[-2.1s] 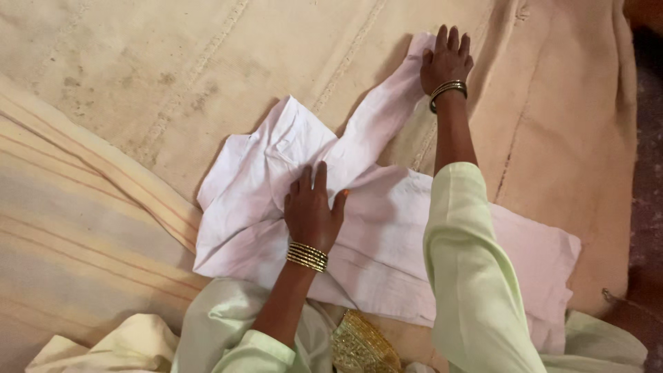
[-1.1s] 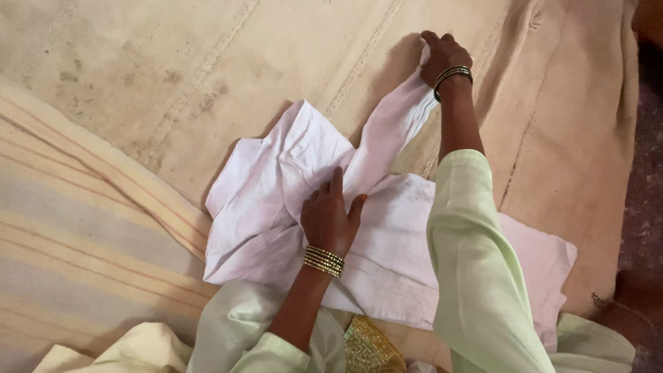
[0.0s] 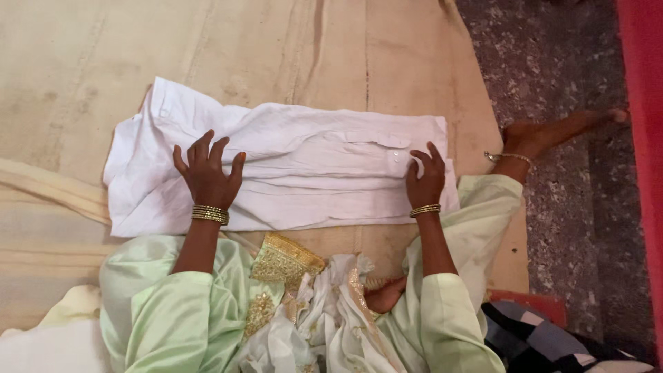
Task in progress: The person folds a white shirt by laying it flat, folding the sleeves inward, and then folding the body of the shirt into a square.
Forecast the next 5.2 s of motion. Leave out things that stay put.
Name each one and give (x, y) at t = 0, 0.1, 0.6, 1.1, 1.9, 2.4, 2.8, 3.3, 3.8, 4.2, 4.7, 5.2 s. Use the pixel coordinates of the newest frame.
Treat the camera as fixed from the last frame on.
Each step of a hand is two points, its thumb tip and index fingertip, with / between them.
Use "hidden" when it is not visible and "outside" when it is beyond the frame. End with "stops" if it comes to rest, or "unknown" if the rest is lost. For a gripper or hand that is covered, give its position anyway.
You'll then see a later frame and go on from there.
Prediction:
white shirt: (282, 168) (289, 170) (288, 175) (293, 178) (289, 173) (276, 180) (269, 182) (261, 166) (244, 173) (238, 177) (252, 170) (263, 175)
left hand: (241, 162)/(231, 146) (254, 157)/(240, 142) (241, 133)/(231, 133) (318, 171)/(305, 137) (283, 160)/(260, 132) (194, 167)/(164, 145) (215, 155)/(180, 145) (193, 144)/(190, 148) (193, 138)/(187, 140) (200, 140)/(185, 138) (246, 148)/(226, 129) (284, 168)/(272, 139)
right hand: (413, 164)/(412, 154) (401, 165)/(403, 154) (409, 163)/(415, 153) (335, 187)/(347, 156) (377, 167)/(396, 150) (342, 188)/(352, 161) (341, 181)/(350, 157) (231, 182)/(224, 141) (195, 126)/(201, 120) (185, 118)/(187, 115) (248, 165)/(249, 134) (294, 163)/(305, 136)

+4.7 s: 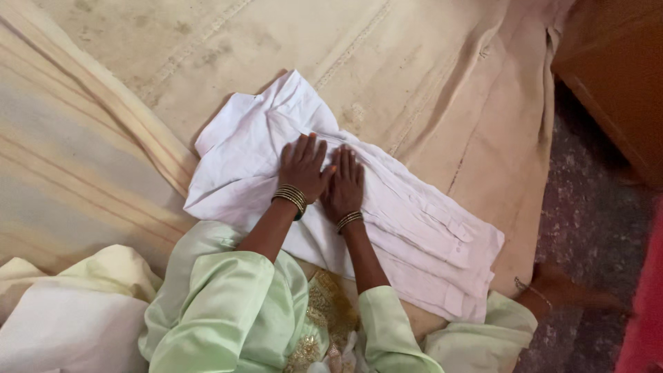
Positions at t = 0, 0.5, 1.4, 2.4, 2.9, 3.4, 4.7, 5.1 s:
white shirt: (337, 197) (340, 205) (351, 211) stops
left hand: (332, 167)/(323, 139) (357, 204)/(361, 173) (387, 241)/(385, 197) (358, 263)/(354, 229) (362, 260)/(355, 225) (358, 260)/(351, 224) (357, 260)/(345, 222) (356, 259)/(347, 220)
right hand: (322, 180)/(338, 153) (363, 201)/(385, 182) (444, 252)/(475, 246) (433, 281)/(463, 277) (406, 248)/(438, 234) (384, 222)/(411, 207) (301, 183)/(317, 152) (265, 166)/(281, 127)

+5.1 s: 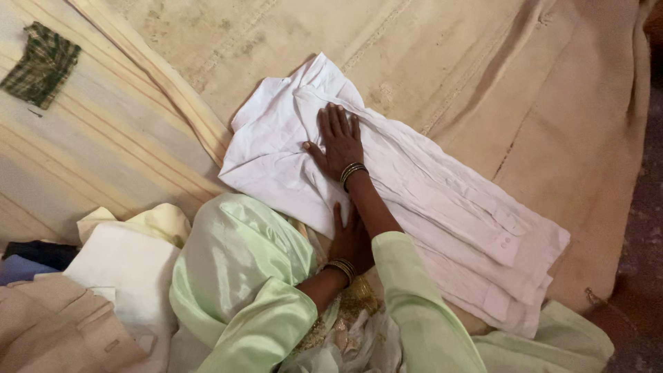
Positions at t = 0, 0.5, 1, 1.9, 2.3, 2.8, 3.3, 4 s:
white shirt: (383, 192) (385, 186) (384, 187) (374, 188) (378, 190) (374, 190) (373, 194) (367, 196)
right hand: (302, 149)/(319, 112) (304, 124)/(317, 99) (331, 142)/(353, 115) (369, 187)/(398, 158) (342, 164)/(356, 142) (331, 158)/(350, 136) (335, 180)/(344, 157) (516, 248)/(544, 242)

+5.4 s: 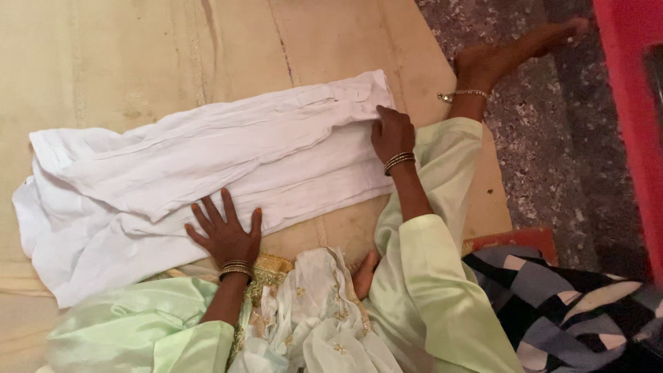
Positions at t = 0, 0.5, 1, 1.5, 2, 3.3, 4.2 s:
left hand: (256, 212)/(222, 191) (139, 196)/(101, 188) (218, 168)/(179, 144) (163, 173)/(118, 157) (222, 180)/(192, 150) (222, 193)/(220, 184) (234, 174)/(215, 160)
right hand: (375, 126)/(376, 107) (380, 132)/(371, 122) (308, 135)/(326, 99) (298, 159)/(315, 121) (251, 187)/(253, 145) (238, 185)/(235, 151) (347, 130)/(371, 102)

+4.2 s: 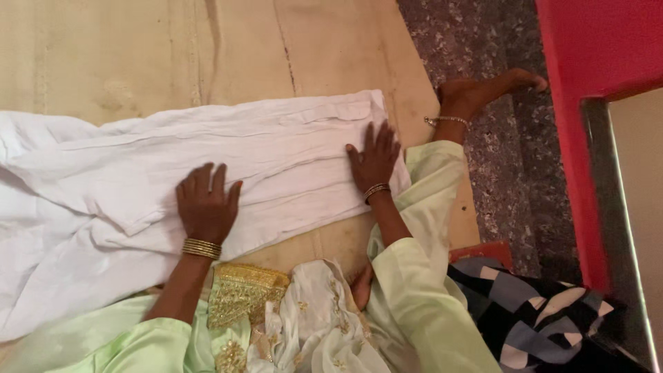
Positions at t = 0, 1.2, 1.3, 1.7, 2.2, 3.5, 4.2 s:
white shirt: (192, 197) (160, 177) (167, 170) (167, 171) (270, 175) (260, 187) (256, 197)
left hand: (235, 184)/(217, 169) (69, 174)/(119, 163) (44, 186)/(89, 171) (54, 192)/(51, 198) (193, 204)/(203, 203) (216, 195)/(176, 180) (264, 184)/(245, 157)
right hand: (346, 147)/(370, 123) (164, 163)/(179, 127) (150, 170)/(169, 134) (227, 200)/(249, 176) (352, 199)/(361, 190) (344, 201)/(352, 187) (300, 186)/(314, 157)

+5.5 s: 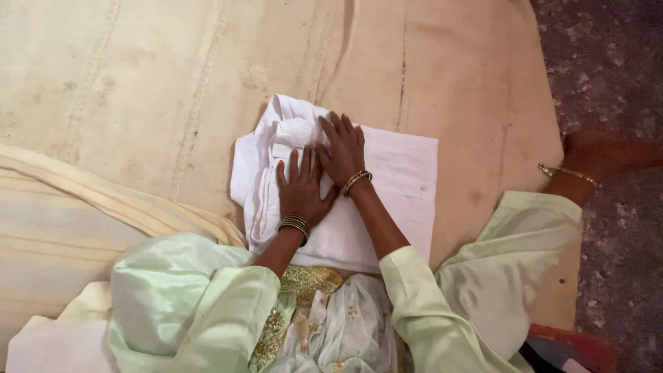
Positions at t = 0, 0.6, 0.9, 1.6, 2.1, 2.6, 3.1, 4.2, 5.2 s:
left hand: (336, 186)/(316, 152) (339, 184)/(317, 150) (338, 183)/(317, 150) (324, 183)/(308, 153) (353, 212)/(354, 182) (355, 199)/(348, 168) (368, 198)/(365, 168) (373, 211)/(364, 176) (344, 208)/(332, 174)
right hand: (313, 148)/(323, 121) (335, 220)/(353, 182) (392, 220)/(426, 197) (383, 212)/(416, 190) (354, 223)/(373, 189) (369, 205)/(399, 178) (369, 201)/(386, 173) (361, 207)/(372, 180) (349, 214)/(369, 183)

